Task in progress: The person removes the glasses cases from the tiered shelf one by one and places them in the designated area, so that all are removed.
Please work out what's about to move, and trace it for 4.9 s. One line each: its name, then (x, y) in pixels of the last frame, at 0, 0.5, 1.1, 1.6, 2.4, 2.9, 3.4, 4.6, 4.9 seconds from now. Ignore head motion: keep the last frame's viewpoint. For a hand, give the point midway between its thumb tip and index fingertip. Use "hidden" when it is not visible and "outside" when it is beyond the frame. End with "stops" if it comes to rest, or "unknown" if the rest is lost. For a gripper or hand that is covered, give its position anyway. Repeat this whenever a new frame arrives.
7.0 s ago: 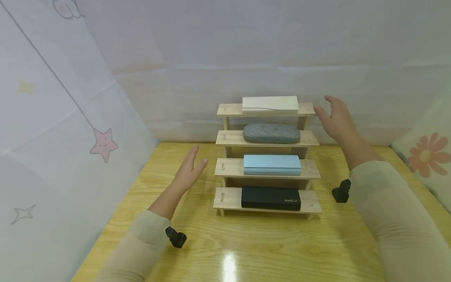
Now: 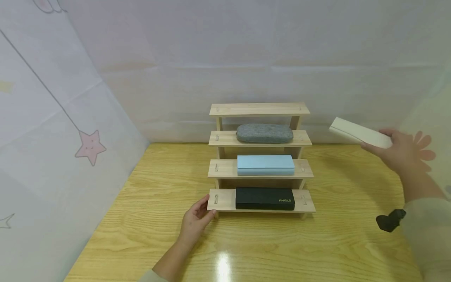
white rectangular glasses case: (360, 133) (355, 150) (352, 162) (351, 171) (347, 175) (344, 177) (344, 178) (348, 176) (344, 173)
right hand: (366, 137) (362, 154) (359, 167) (357, 176) (352, 180) (350, 181) (351, 181) (364, 180) (360, 175)

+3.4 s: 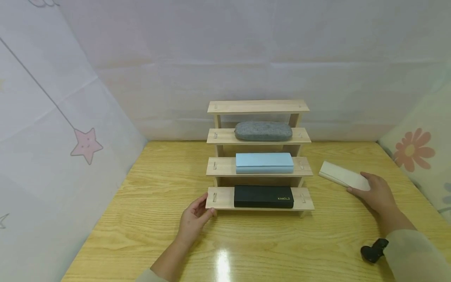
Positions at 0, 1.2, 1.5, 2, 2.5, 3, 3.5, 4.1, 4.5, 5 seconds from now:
white rectangular glasses case: (345, 177) (349, 175) (345, 171) (340, 167) (328, 165) stops
right hand: (350, 179) (363, 178) (359, 173) (354, 168) (349, 156) (341, 139) (330, 125) (315, 118) (303, 118) (288, 120)

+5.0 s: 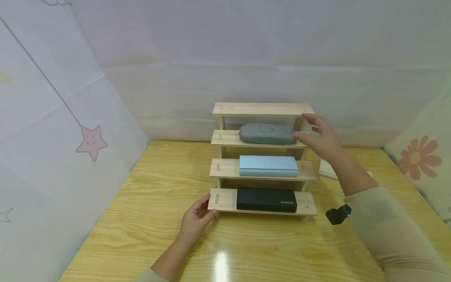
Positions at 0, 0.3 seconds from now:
right hand: (293, 123) (283, 126)

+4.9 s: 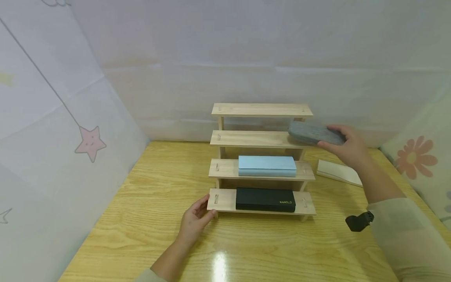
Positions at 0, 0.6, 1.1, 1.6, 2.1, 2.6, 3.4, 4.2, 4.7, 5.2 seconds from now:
gray felt oval glasses case: (317, 134) (334, 138) (344, 145) (350, 152) (348, 159) (347, 167) (348, 177) (343, 184) stops
right hand: (316, 134) (335, 137) (346, 144) (350, 152) (349, 159) (347, 166) (345, 178) (342, 184) (340, 186) (339, 187)

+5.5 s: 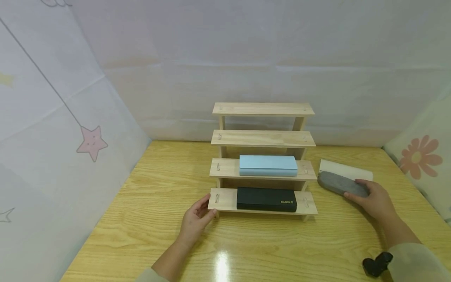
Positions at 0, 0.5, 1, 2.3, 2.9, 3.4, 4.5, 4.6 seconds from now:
gray felt oval glasses case: (343, 185) (346, 185) hidden (350, 178) stops

